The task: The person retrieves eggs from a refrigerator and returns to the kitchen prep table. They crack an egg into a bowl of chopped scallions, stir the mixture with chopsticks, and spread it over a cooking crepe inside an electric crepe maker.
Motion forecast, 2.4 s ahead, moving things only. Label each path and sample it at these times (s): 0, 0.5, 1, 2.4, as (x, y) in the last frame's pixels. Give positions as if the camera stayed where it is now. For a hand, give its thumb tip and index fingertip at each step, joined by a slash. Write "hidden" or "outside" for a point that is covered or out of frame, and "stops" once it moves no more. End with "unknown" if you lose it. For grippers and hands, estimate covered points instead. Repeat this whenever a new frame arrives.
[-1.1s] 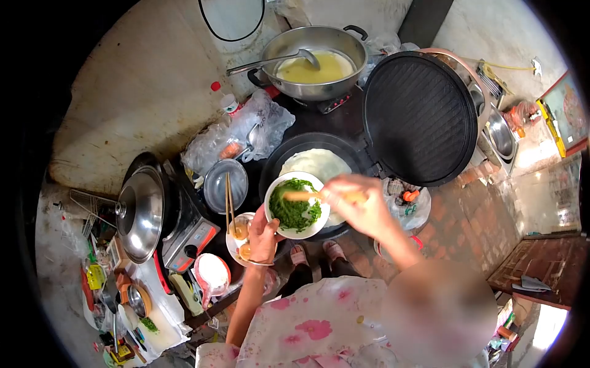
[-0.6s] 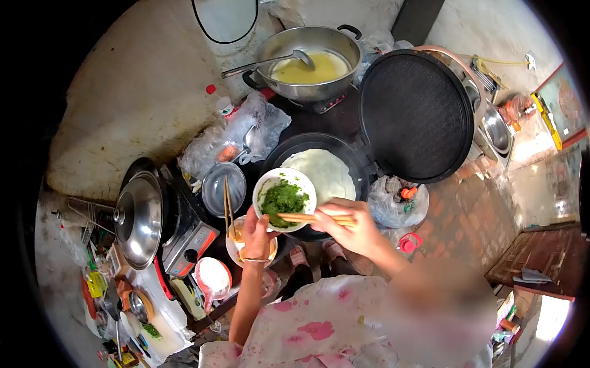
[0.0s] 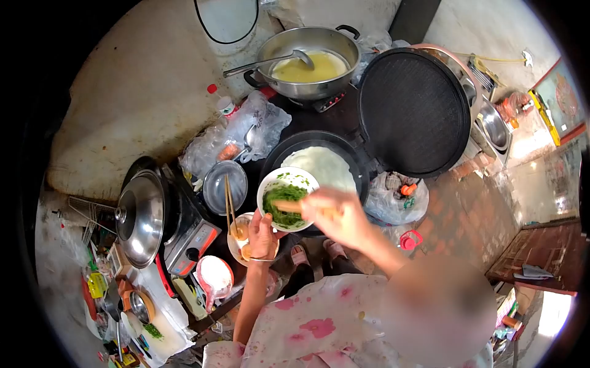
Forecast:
pair of wooden chopsticks: (309, 209) (321, 214) (337, 184) (307, 248)
right hand: (313, 206)/(313, 204) (335, 201)/(327, 201) (343, 182)/(338, 187) (321, 253)/(319, 247)

